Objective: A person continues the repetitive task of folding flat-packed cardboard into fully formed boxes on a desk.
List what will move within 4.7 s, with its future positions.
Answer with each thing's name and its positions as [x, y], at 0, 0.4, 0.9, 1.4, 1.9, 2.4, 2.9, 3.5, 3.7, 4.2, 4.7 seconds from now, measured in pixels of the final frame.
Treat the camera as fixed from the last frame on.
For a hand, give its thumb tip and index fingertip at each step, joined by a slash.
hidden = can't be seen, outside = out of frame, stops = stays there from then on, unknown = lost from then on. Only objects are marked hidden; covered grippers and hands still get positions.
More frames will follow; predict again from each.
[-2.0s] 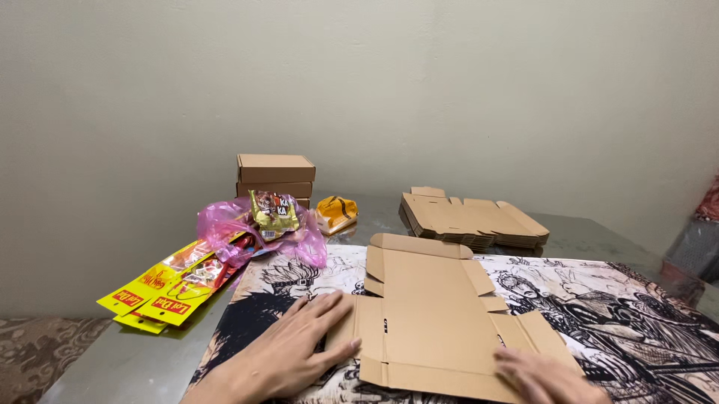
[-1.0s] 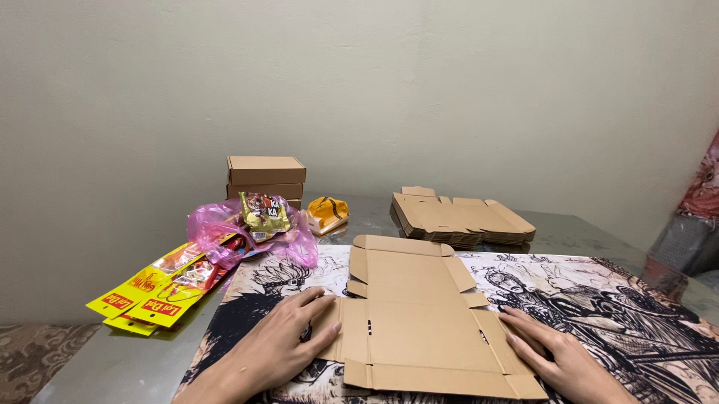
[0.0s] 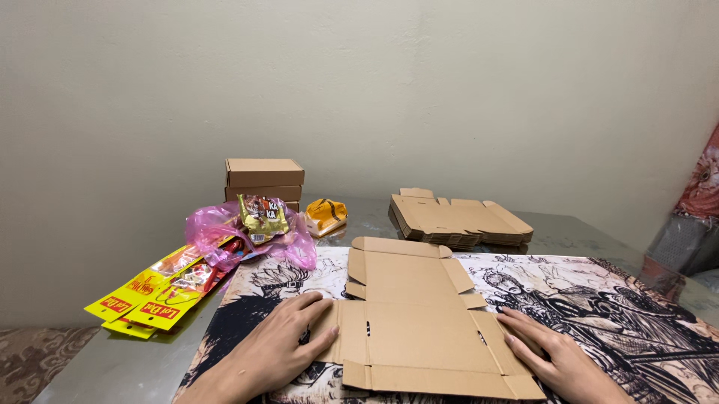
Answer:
flat unfolded cardboard box blank: [417, 316] [415, 317] [415, 317] [416, 318] [411, 341] [403, 339] [406, 350] stops
left hand: [336, 331]/[331, 304] [336, 331]/[331, 305] [336, 332]/[330, 306] [336, 334]/[332, 306] [321, 361]/[326, 308] [410, 292]/[401, 281] [377, 281]/[364, 264] [381, 277]/[369, 262] [379, 278]/[368, 263] [384, 283]/[373, 265] [384, 282]/[373, 265]
right hand: [510, 343]/[495, 320] [509, 343]/[496, 319] [509, 344]/[495, 319] [511, 344]/[495, 321] [507, 354]/[505, 346] [425, 269]/[428, 256] [427, 277]/[431, 267] [431, 275]/[434, 267] [428, 275]/[433, 265] [427, 279]/[437, 281] [427, 277]/[439, 272]

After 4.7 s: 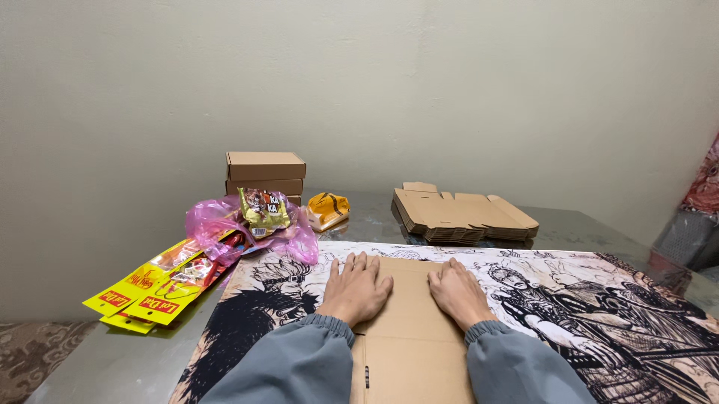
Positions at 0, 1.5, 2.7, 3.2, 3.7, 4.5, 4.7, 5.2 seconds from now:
right hand: [432, 271]/[445, 266] [433, 271]/[444, 267] [434, 271]/[445, 265] [430, 276]/[444, 287] [435, 274]/[442, 297] [434, 273]/[439, 287] [425, 277]/[431, 293] [409, 271]/[419, 289]

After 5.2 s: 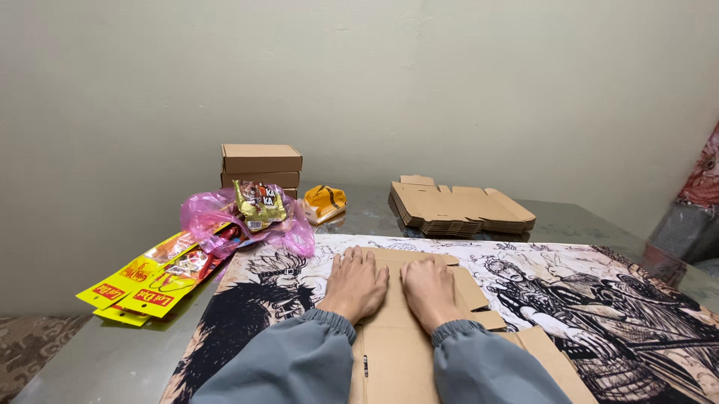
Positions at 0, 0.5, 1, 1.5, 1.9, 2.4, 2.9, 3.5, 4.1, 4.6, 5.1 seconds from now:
left hand: [384, 267]/[371, 254] [372, 266]/[367, 251] [389, 235]/[373, 238] [391, 239]/[371, 245] [389, 235]/[367, 246] [395, 241]/[370, 248] [398, 247]/[372, 248] [403, 255]/[380, 251] [395, 258]/[382, 255] [389, 266]/[383, 256] [423, 290]/[390, 259]
right hand: [406, 264]/[416, 282] [382, 268]/[388, 273] [364, 271]/[365, 252] [371, 274]/[366, 264] [366, 289]/[363, 278] [363, 298]/[366, 286] [360, 289]/[364, 281] [376, 295]/[381, 275] [387, 290]/[406, 261] [398, 273]/[408, 261] [419, 264]/[440, 259]

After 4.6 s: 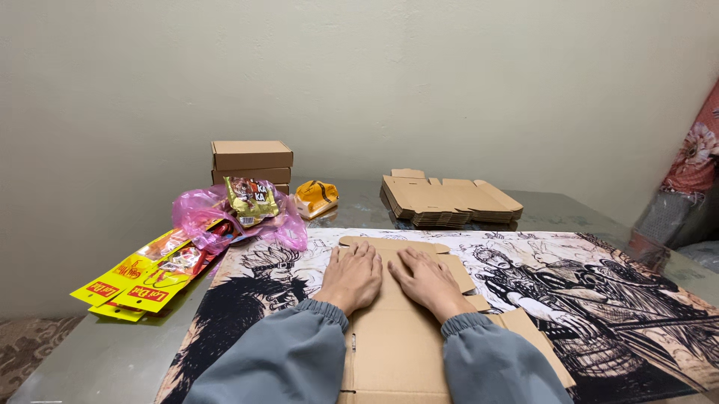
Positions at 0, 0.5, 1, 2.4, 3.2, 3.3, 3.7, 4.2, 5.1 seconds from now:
flat unfolded cardboard box blank: [401, 318] [401, 316] [402, 313] [397, 300] [393, 295] [392, 295] [397, 294] stops
left hand: [380, 256]/[374, 247] [412, 277]/[380, 249] [416, 279]/[381, 249] [393, 268]/[372, 248] [390, 265]/[370, 243] [391, 265]/[370, 244] [393, 265]/[369, 253] [381, 269]/[379, 264] [381, 292]/[385, 276]
right hand: [389, 263]/[399, 251] [409, 254]/[430, 249] [412, 253]/[435, 250] [417, 271]/[434, 280] [419, 272]/[429, 296] [421, 272]/[426, 291] [434, 284]/[452, 298] [452, 301]/[447, 293] [427, 281]/[434, 291]

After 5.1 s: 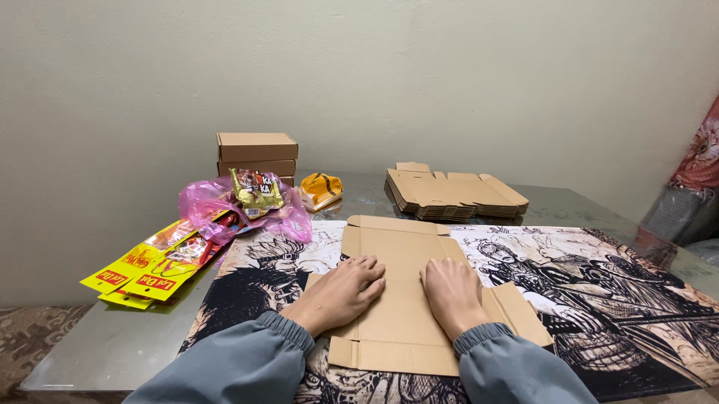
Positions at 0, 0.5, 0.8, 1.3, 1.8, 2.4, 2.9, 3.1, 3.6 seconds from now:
flat unfolded cardboard box blank: [402, 285] [403, 285] [404, 285] [403, 286] [404, 286] [404, 286] [403, 285] [403, 284] [386, 281]
left hand: [385, 285]/[389, 269] [383, 281]/[387, 265] [385, 281]/[383, 263] [381, 281]/[381, 260] [377, 277]/[373, 245] [383, 252]/[373, 244] [385, 252]/[372, 250] [388, 261]/[373, 254] [382, 250]/[388, 250]
right hand: [431, 275]/[438, 285] [431, 269]/[435, 284] [430, 274]/[433, 285] [421, 271]/[426, 291] [391, 271]/[377, 270] [361, 282]/[360, 291] [366, 286]/[372, 292] [371, 289]/[376, 292] [353, 287]/[359, 290]

